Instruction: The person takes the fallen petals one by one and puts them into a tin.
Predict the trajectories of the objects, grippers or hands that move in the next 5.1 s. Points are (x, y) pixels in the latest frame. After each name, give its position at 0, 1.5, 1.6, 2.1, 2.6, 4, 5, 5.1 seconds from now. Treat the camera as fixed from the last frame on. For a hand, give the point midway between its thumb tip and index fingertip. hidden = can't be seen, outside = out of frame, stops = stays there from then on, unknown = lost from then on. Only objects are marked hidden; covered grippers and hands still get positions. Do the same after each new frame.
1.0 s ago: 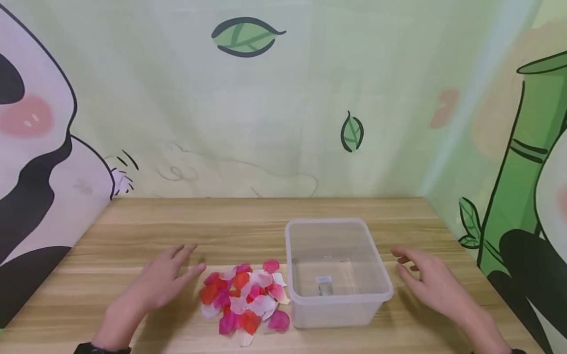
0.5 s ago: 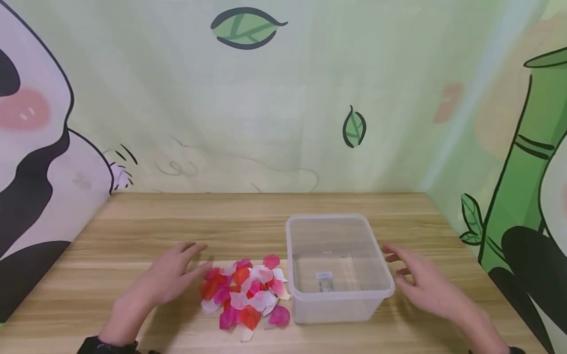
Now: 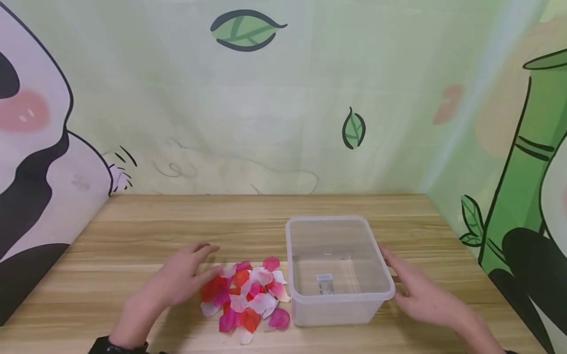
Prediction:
magenta petal: (228, 321) (228, 321) (228, 321) (228, 321) (233, 319) (232, 316) (246, 266) (250, 276)
left hand: (224, 253) (241, 289) (239, 293) (231, 314) (234, 314) (230, 305) (245, 275) (247, 272)
right hand: (370, 259) (354, 270) stops

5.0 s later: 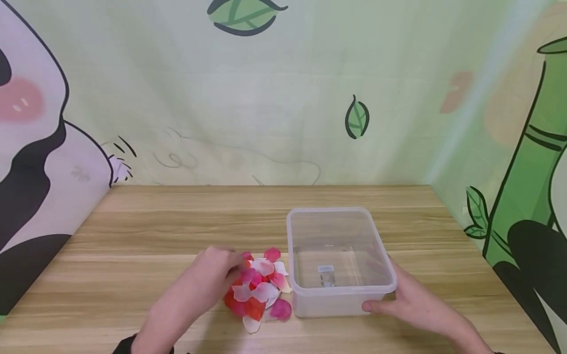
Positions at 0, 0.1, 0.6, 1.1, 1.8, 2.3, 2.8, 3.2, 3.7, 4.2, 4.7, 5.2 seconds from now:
magenta petal: (246, 259) (251, 268) (272, 255) (290, 256) (308, 261) (304, 281) stops
left hand: (246, 268) (248, 265) (266, 254) (282, 253) (299, 259) (294, 255) (278, 248) (272, 258) (268, 283) (265, 293) (264, 292) (264, 287)

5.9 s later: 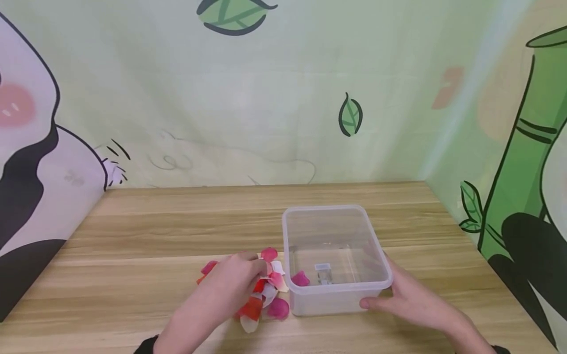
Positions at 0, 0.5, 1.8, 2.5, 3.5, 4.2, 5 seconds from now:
left hand: (262, 271) (261, 261) (258, 269) (251, 290) (259, 288) (264, 262) (283, 250)

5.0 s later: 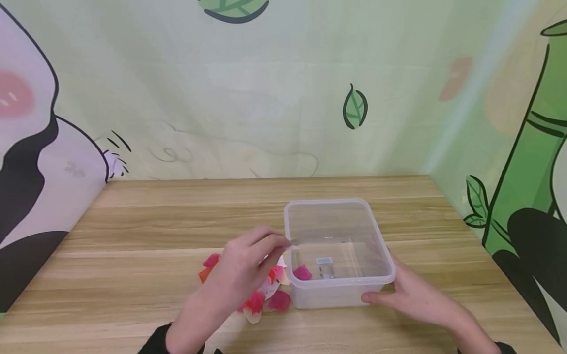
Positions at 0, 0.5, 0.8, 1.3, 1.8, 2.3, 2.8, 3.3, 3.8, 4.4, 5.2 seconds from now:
bright pink petal: (254, 302) (254, 302) (254, 302) (254, 302) (254, 302) hidden hidden hidden hidden hidden (272, 246)
left hand: (285, 245) (297, 253) (296, 251) (283, 247) (266, 264) (264, 295) (263, 301) (260, 296) (259, 292) (255, 279) (269, 254)

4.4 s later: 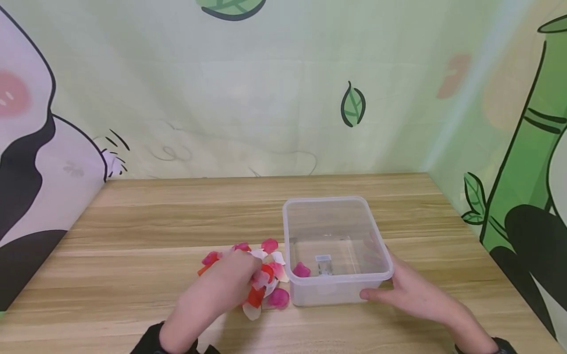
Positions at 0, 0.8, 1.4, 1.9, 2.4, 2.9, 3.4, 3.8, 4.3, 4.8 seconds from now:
bright pink petal: hidden (271, 244) (283, 233) (298, 238) (303, 246) (305, 247) (295, 268) stops
left hand: (254, 277) (268, 252) (278, 238) (289, 239) (297, 246) (298, 246) (299, 246) (288, 239) (277, 241) (264, 267)

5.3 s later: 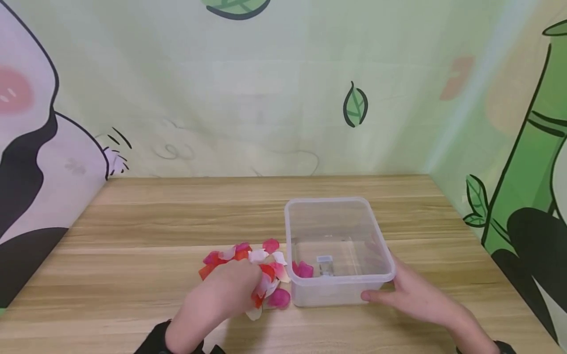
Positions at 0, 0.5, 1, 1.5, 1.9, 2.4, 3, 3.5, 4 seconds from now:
pale pink petal: (263, 285) (263, 285) (263, 285) (263, 285) (263, 285) (266, 287) (266, 275) (270, 257) (280, 238)
left hand: (254, 292) (256, 290) (264, 276) (262, 273) (262, 273) (264, 274) (263, 266) (266, 250) (272, 235)

